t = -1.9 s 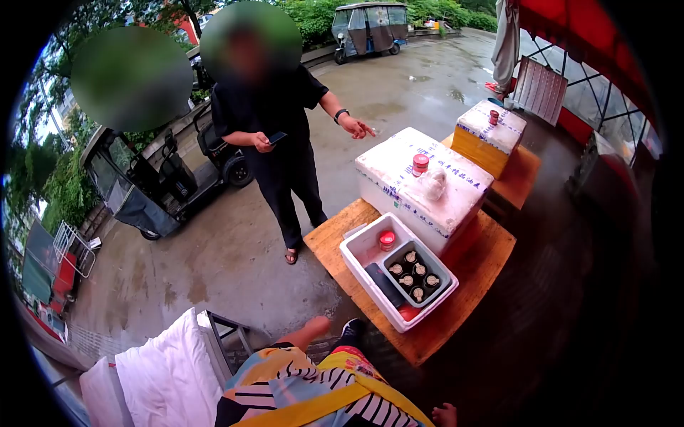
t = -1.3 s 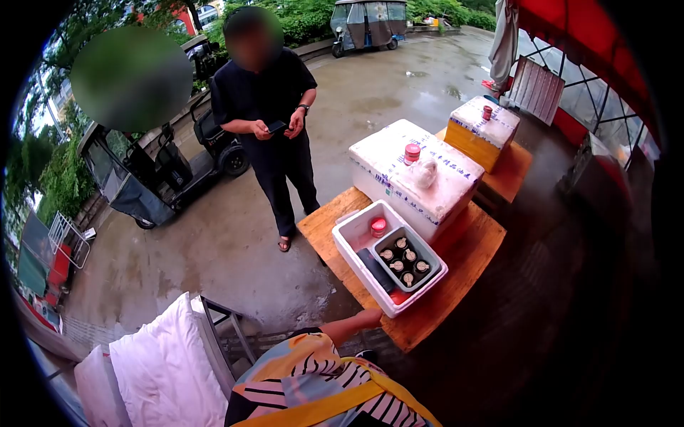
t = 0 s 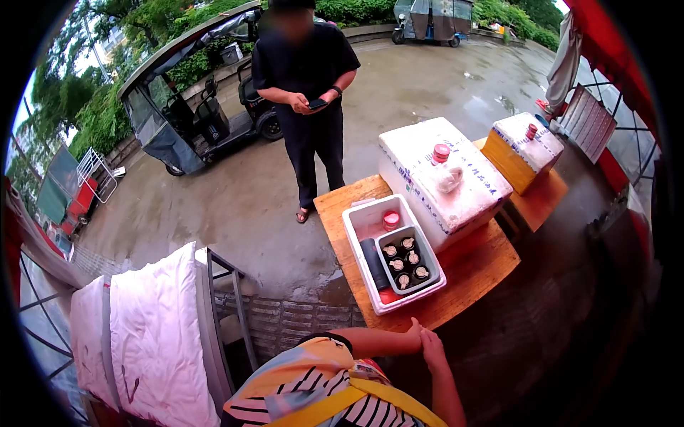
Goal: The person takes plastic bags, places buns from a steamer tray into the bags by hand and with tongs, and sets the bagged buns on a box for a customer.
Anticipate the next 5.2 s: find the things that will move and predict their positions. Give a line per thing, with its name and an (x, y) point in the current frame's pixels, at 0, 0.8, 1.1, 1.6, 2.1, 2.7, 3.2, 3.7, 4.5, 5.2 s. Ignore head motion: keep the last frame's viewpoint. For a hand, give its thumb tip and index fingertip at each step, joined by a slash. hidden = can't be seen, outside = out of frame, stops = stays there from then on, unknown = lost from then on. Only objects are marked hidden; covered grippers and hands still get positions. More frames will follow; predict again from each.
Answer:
clear plastic bag: (450, 180) (450, 180) (450, 180) (450, 180) (450, 180) (450, 180) (450, 180) (450, 180) (475, 189) (477, 180)
left hand: (423, 349)/(419, 339) (426, 343)/(423, 329) (436, 356)/(435, 343) (411, 368)/(410, 363) (463, 346)/(465, 334) (483, 278)/(475, 266) (472, 253)/(461, 247) (474, 239)/(463, 233) (467, 188)/(468, 184) (471, 189)/(471, 181)
right hand: (421, 334)/(420, 330) (426, 325)/(426, 322) (443, 343)/(444, 336) (462, 407)/(459, 411) (458, 423)/(456, 426) (490, 383)/(491, 387) (496, 379)/(499, 380) (495, 372)/(498, 372) (507, 299)/(508, 296) (479, 178)/(477, 177)

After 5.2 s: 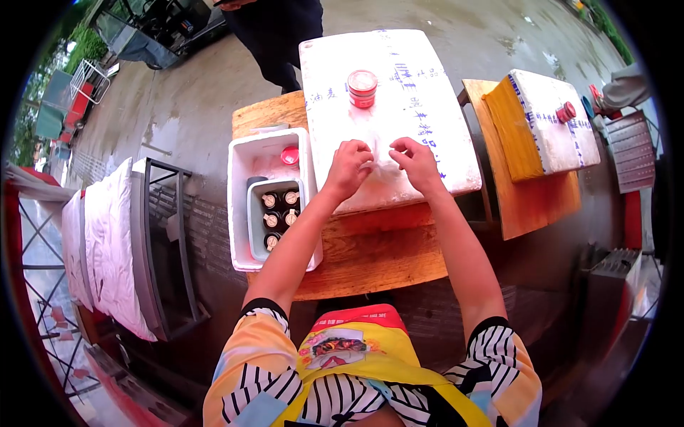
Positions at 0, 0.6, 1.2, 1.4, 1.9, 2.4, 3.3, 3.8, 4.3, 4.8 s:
clear plastic bag: (381, 160) (354, 164) (201, 293) (159, 355) (135, 399) (109, 379) (79, 337) (71, 326) (62, 302) (60, 278)
left hand: (368, 169)/(370, 157) (362, 165)/(362, 159) (195, 301)/(183, 300) (153, 356)/(151, 358) (132, 403)/(131, 402) (109, 387)/(109, 385) (77, 342)/(77, 342) (69, 331)/(68, 329) (60, 305)/(60, 304) (59, 279)/(59, 277)
right hand: (391, 156)/(390, 153) (371, 162)/(370, 159) (200, 289)/(196, 283) (154, 351)/(154, 350) (128, 392)/(127, 391) (103, 372)/(103, 372) (72, 316)/(73, 316) (67, 297)/(66, 293) (60, 275)/(60, 276) (65, 277)/(65, 275)

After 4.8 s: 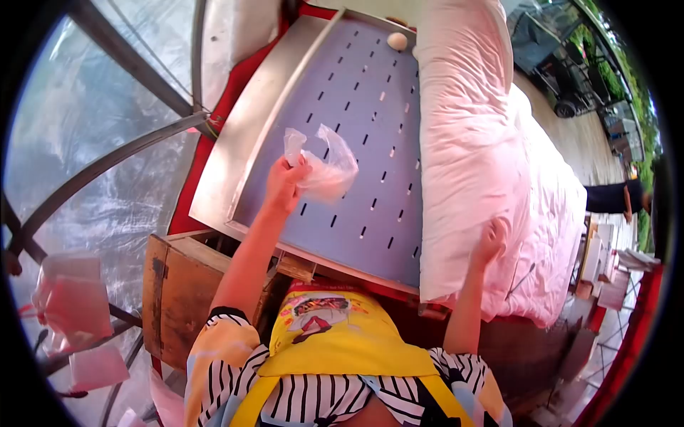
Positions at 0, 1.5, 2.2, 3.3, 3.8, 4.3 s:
clear plastic bag: (325, 171) (348, 133) (338, 147) (341, 120) (343, 121) (316, 133)
round white steamed bun: hidden (397, 111) (396, 72) stops
round white steamed bun: hidden (328, 137) (332, 143) (348, 124) (354, 125) (370, 81)
pale pink quilt: (470, 160) (454, 116) stops
left hand: (307, 169)/(305, 159) (324, 146)/(325, 121) (316, 137)/(315, 137) (327, 113)/(329, 111) (332, 109)/(333, 112) (303, 123)/(304, 126)
right hand: (485, 224)/(490, 218) (404, 108)/(403, 103) (336, 149)/(346, 144) (340, 117)/(355, 111) (350, 124)/(361, 103) (368, 81)/(381, 77)

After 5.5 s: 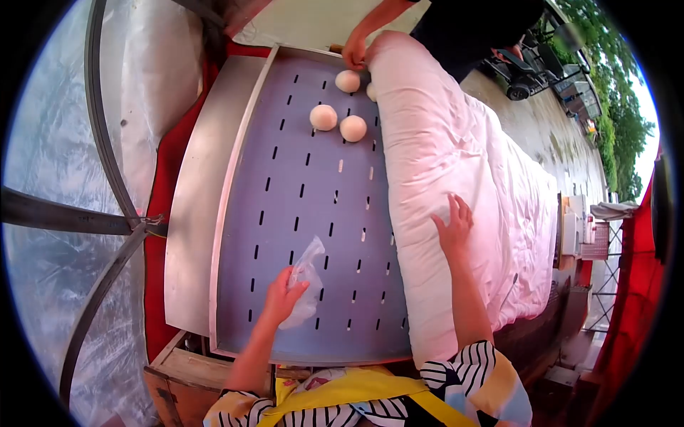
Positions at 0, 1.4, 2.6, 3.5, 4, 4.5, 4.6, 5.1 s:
clear plastic bag: (303, 284) (255, 353) (310, 336) (283, 229) (286, 220) (318, 229) (309, 240) (326, 235)
round white steamed bun: (353, 128) (353, 128) hidden (347, 128) (336, 171) (314, 234) (296, 246) (299, 247)
round white steamed bun: (323, 117) (323, 117) (323, 117) (323, 117) (317, 135) (323, 212) (312, 225) (317, 227)
pale pink quilt: (436, 192) (445, 217) (437, 207) (422, 176) stops
left hand: (305, 282)/(302, 273) (230, 359)/(224, 364) (273, 347)/(224, 312) (255, 249)/(236, 212) (263, 234)/(247, 207) (301, 252)/(286, 225) (283, 255)/(260, 234) (301, 264)/(292, 238)
right hand: (435, 216)/(451, 196) (491, 253)/(489, 252) (494, 283)/(494, 279) (334, 137)/(339, 104) (316, 141)/(321, 122) (324, 212)/(328, 204) (320, 227)/(333, 214) (464, 231)/(478, 228)

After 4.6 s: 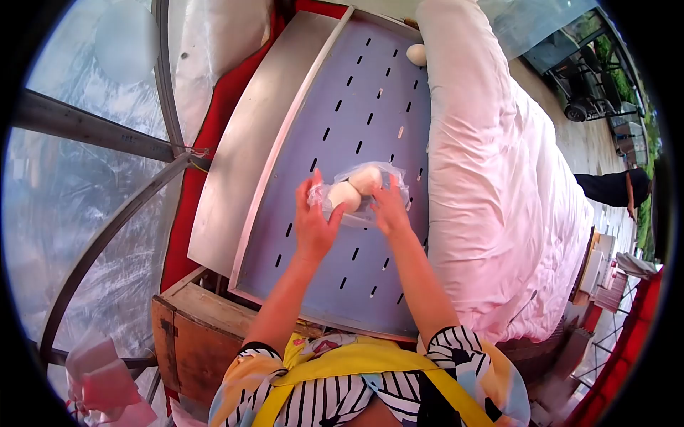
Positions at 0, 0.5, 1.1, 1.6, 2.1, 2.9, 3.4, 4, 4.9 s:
clear plastic bag: (360, 192) (382, 187) (162, 339) (197, 422) outside (529, 416) (546, 395) (568, 373) (608, 321)
round white steamed bun: (343, 197) (370, 204) (178, 381) hidden hidden hidden hidden hidden hidden
round white steamed bun: (366, 179) (374, 179) (185, 307) hidden hidden hidden hidden hidden hidden
pale pink quilt: (479, 176) (479, 176) (389, 195) (395, 194) (505, 179) stops
left hand: (333, 200)/(317, 172) (351, 211)/(349, 182) (124, 375)/(98, 356) (155, 419)/(129, 404) outside (541, 415)/(543, 413) (548, 387)/(545, 389) (573, 368)/(571, 369) (609, 317)/(610, 318)
right hand: (373, 183)/(386, 175) (506, 224)/(519, 225) (333, 335)/(317, 336) (326, 337)/(323, 310) (418, 374)/(428, 335) (537, 405)/(537, 403) (553, 398)/(556, 394) (570, 372)/(572, 369) (610, 318)/(610, 318)

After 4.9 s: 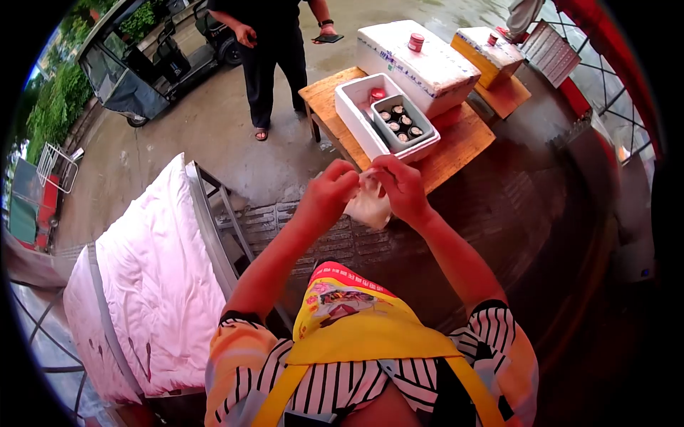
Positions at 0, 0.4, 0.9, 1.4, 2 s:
clear plastic bag: (369, 203) (334, 84) (355, 46) (378, 29) (390, 9)
left hand: (353, 186)/(354, 183) (326, 64)/(333, 74) (358, 35)/(356, 37) (379, 18)/(380, 12) (386, 3)/(388, 1)
right hand: (377, 172)/(374, 174) (375, 66)/(373, 66) (369, 36)/(370, 35) (383, 23)/(380, 22) (397, 13)/(399, 11)

